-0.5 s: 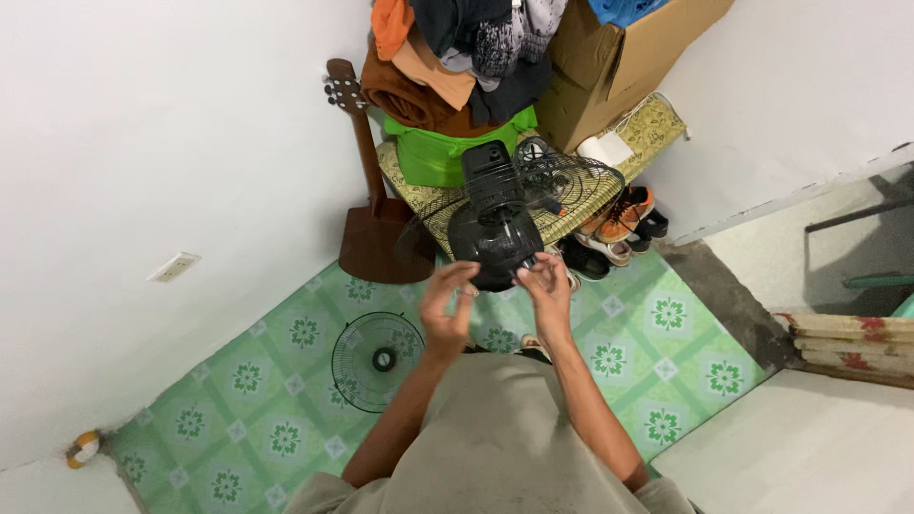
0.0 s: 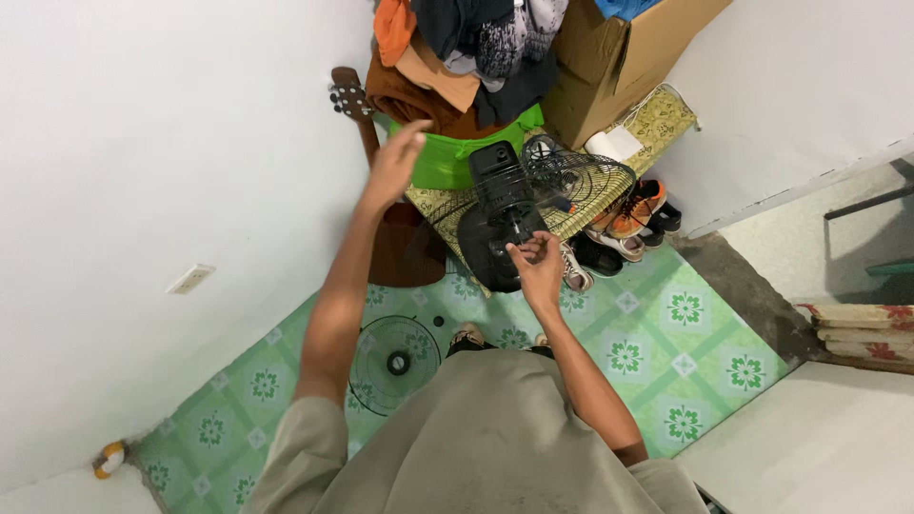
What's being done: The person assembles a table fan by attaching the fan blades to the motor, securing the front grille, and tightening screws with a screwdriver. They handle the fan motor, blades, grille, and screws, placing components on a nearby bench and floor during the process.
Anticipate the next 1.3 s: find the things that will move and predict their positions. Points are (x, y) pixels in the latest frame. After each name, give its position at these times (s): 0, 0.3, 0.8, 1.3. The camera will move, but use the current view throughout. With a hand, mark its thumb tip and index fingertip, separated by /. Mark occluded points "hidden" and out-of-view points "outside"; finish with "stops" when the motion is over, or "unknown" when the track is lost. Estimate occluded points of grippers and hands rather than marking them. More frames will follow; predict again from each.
small black plastic fan lock nut: (527, 250) (525, 238) (522, 235) (513, 224)
left hand: (422, 135)/(429, 121) (473, 140)/(482, 131) (486, 161)/(492, 141) (485, 163)/(490, 142)
right hand: (510, 245)/(532, 236) (506, 234)/(530, 225) (503, 231)/(526, 220) (519, 221)/(513, 234)

